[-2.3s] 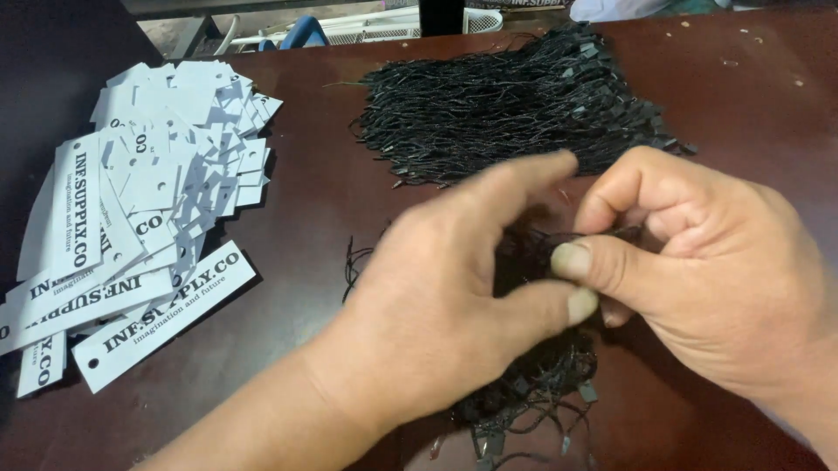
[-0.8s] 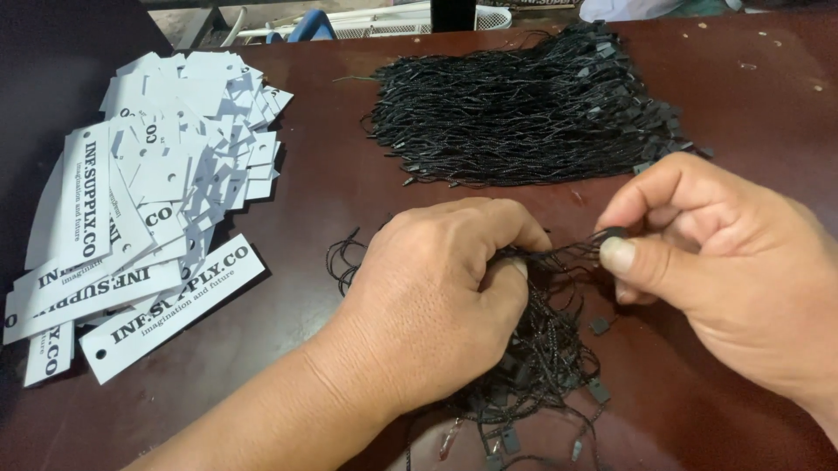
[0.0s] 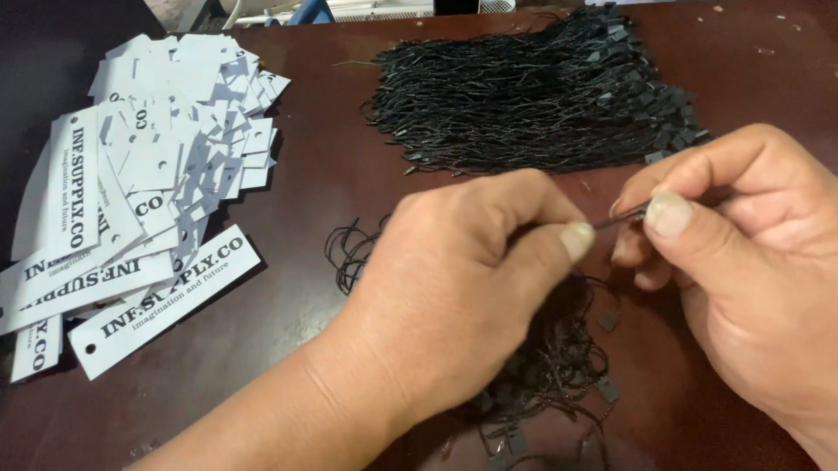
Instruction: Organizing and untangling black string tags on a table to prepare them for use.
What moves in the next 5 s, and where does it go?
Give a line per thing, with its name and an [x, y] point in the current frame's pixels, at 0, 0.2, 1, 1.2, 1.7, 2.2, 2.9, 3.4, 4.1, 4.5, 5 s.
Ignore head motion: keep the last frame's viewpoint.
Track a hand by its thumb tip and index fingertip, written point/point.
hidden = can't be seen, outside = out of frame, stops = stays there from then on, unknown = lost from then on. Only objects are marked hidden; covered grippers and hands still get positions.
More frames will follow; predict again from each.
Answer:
tangled clump of black string tags: [517, 343] [509, 337] [533, 346] [536, 344] [541, 344] [492, 327] [481, 318] [481, 318] [481, 318] [481, 318] [490, 331]
black string tag: [613, 220] [594, 202] [608, 243] [604, 230] [645, 194] [598, 190] [560, 167] [542, 176] [552, 170] hidden hidden
left hand: [577, 235]/[574, 262] [524, 210]/[527, 244] [602, 256]/[594, 273] [571, 242]/[576, 269] [637, 234]/[572, 145] [508, 210]/[485, 246] [401, 148]/[395, 186] [403, 180]/[390, 191] [409, 147]/[396, 164] [469, 144]/[455, 160] [494, 265]/[488, 260]
right hand: [645, 210]/[674, 201] [657, 189]/[660, 168] [612, 234]/[619, 225] [630, 215]/[630, 210] [680, 180]/[683, 162] [714, 149]/[723, 146] [709, 159]/[710, 155] [685, 166]/[684, 180] [708, 132]/[721, 126] [584, 311]/[591, 285] [593, 272]/[603, 264]

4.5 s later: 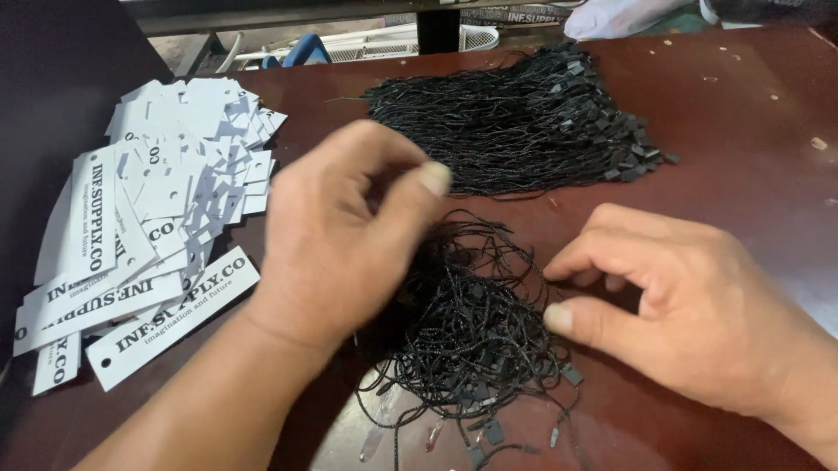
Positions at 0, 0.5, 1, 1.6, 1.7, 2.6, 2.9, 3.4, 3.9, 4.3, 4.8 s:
tangled clump of black string tags: [461, 324] [470, 336] [473, 338] [457, 343] [457, 343] [457, 343] [457, 343] [457, 343] [457, 343] [456, 337] [442, 316]
black string tag: hidden [528, 259] [539, 274] [571, 252] [576, 217] [525, 201] [516, 197] [515, 190] hidden hidden hidden
black string tag: hidden hidden hidden hidden hidden hidden hidden hidden hidden [544, 324] [549, 267]
left hand: [437, 170]/[427, 183] [467, 274]/[463, 270] [466, 269]/[465, 270] [568, 290]/[583, 216] [539, 250]/[534, 272] [406, 203]/[414, 235] [395, 200]/[396, 216] [395, 185]/[391, 195] [482, 216]/[464, 223] [467, 268]/[471, 259] [425, 223]/[428, 229]
right hand: [549, 313]/[556, 290] [557, 278]/[567, 270] [581, 281]/[606, 296] [588, 244]/[592, 222] [621, 189]/[624, 172] [656, 201]/[639, 210] [649, 191]/[638, 198] [636, 174]/[636, 181] [580, 318]/[597, 329] [578, 324]/[571, 319] [627, 236]/[615, 243]

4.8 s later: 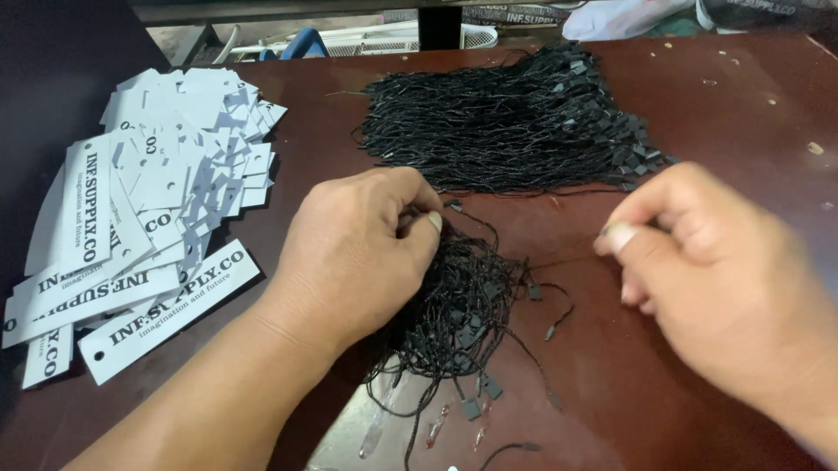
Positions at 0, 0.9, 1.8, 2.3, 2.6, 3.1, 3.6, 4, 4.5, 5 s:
tangled clump of black string tags: [443, 311] [443, 329] [443, 329] [443, 329] [443, 329] [443, 329] [443, 329] [443, 329] [458, 326] [458, 320]
black string tag: [550, 264] [589, 215] [489, 210] [513, 194] [521, 195] [521, 197] [523, 198] [527, 190] hidden hidden
left hand: [427, 218]/[430, 224] [528, 234]/[532, 269] [428, 201]/[431, 214] [432, 182]/[437, 211] [414, 200]/[408, 220] [402, 205]/[402, 214] [404, 201]/[396, 205] [396, 177]/[395, 184] [482, 273]/[437, 271] [471, 258]/[433, 271]
right hand: [629, 234]/[616, 241] [681, 179]/[683, 168] [635, 178]/[621, 160] [598, 181]/[576, 186] [631, 193]/[627, 196] [643, 187]/[643, 193] [644, 193]/[645, 198] [663, 163]/[664, 163] [520, 415]/[545, 370] [512, 335]/[546, 342]

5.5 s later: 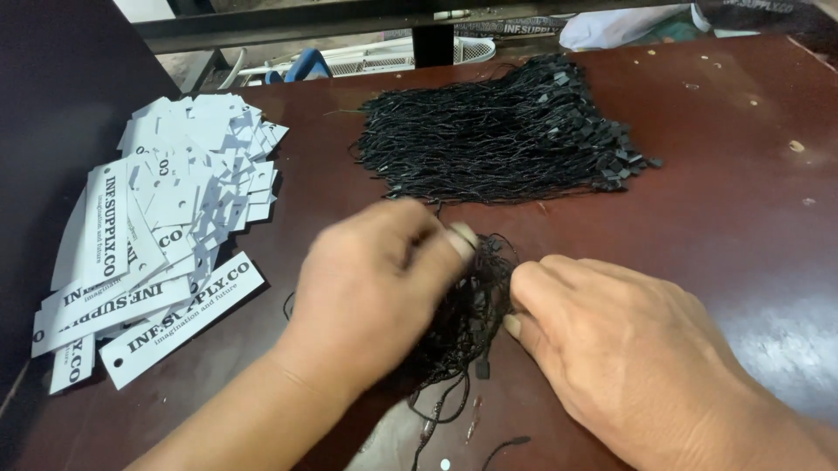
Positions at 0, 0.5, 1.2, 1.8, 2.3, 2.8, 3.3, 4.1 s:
tangled clump of black string tags: [452, 321] [449, 313] [450, 323] [444, 335] [444, 335] [444, 335] [454, 337] [465, 343]
black string tag: hidden [511, 338] [539, 236] [521, 205] [514, 191] [512, 192] hidden hidden
black string tag: hidden hidden hidden hidden hidden hidden [503, 249] [514, 269]
left hand: [466, 235]/[434, 263] [401, 189]/[422, 178] [452, 247]/[440, 278] [405, 211]/[413, 212] [390, 194]/[398, 190] [394, 189]/[399, 191] [500, 265]/[453, 281] [483, 287]/[493, 293]
right hand: [518, 322]/[551, 327] [536, 344]/[558, 342] [644, 209]/[635, 233] [641, 201]/[632, 207] [635, 177]/[633, 182] [630, 173]/[620, 177] [528, 253]/[509, 238] [531, 255]/[538, 262]

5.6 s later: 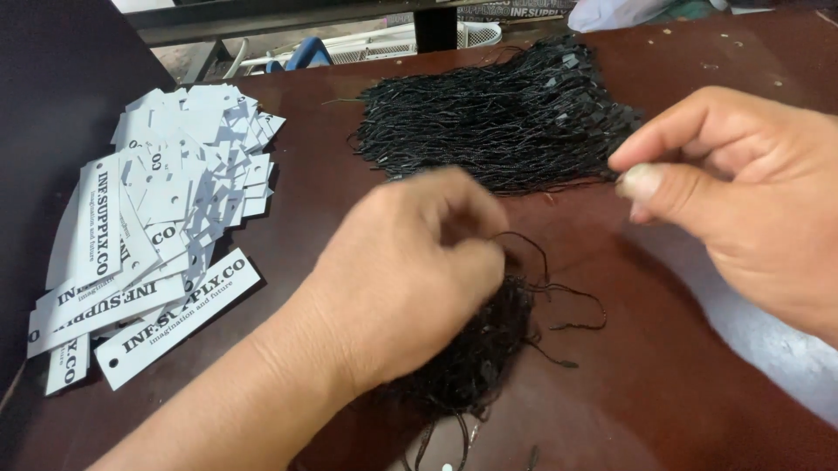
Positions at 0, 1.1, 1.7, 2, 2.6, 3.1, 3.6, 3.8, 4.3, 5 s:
tangled clump of black string tags: [465, 343] [454, 349] [454, 349] [454, 349] [454, 349] [468, 348] [485, 342] [487, 339] [494, 329] [484, 330]
black string tag: [550, 209] [527, 154] [534, 171] [519, 185] [517, 186] [514, 191] hidden hidden hidden hidden
left hand: [482, 256]/[501, 249] [400, 144]/[395, 182] [416, 178]/[415, 215] [393, 186]/[382, 209] [398, 171]/[394, 186] [474, 278]/[459, 284] [498, 253]/[496, 247] [501, 242]/[499, 242] [474, 242]/[488, 236] [415, 271]/[437, 262]
right hand: [621, 176]/[626, 162] [666, 153]/[662, 148] [664, 157]/[657, 152] [644, 164]/[644, 162] [644, 155]/[642, 159] [646, 152]/[651, 146] [508, 273]/[505, 260] [506, 274]/[512, 266] [535, 249]/[533, 250] [539, 241]/[562, 246]

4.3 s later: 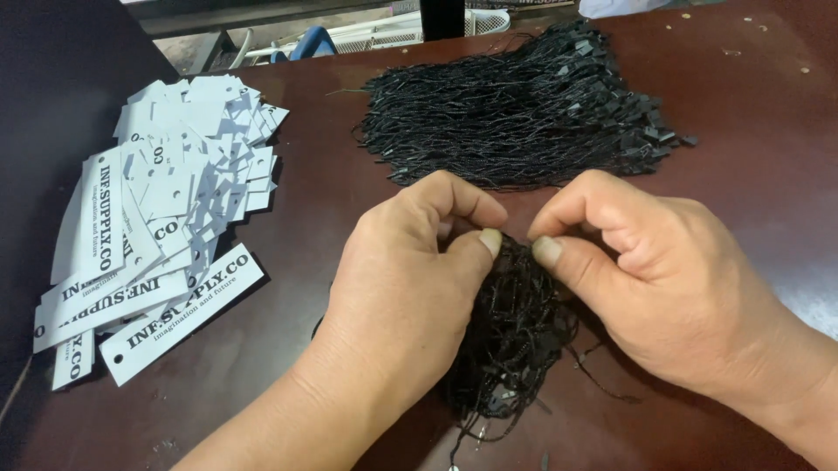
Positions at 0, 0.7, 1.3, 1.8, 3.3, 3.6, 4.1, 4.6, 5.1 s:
tangled clump of black string tags: [504, 330] [493, 330] [480, 339] [480, 339] [480, 339] [480, 339] [480, 339] [480, 339] [501, 340]
black string tag: [519, 245] [525, 246] [579, 193] [570, 182] [528, 184] [528, 185] [530, 188] [532, 190] hidden
left hand: [485, 240]/[499, 233] [423, 270]/[446, 259] [532, 238]/[523, 290] [454, 212]/[443, 258] [402, 196]/[398, 209] [402, 193]/[394, 208] [386, 184]/[397, 176] [508, 294]/[461, 288] [515, 254]/[504, 245]
right hand: [548, 247]/[545, 248] [553, 239]/[577, 245] [665, 149]/[671, 133] [703, 136]/[714, 125] [676, 160]/[667, 160] [662, 155]/[663, 157] [675, 150]/[675, 144] [680, 144]/[683, 140] [520, 275]/[534, 250]

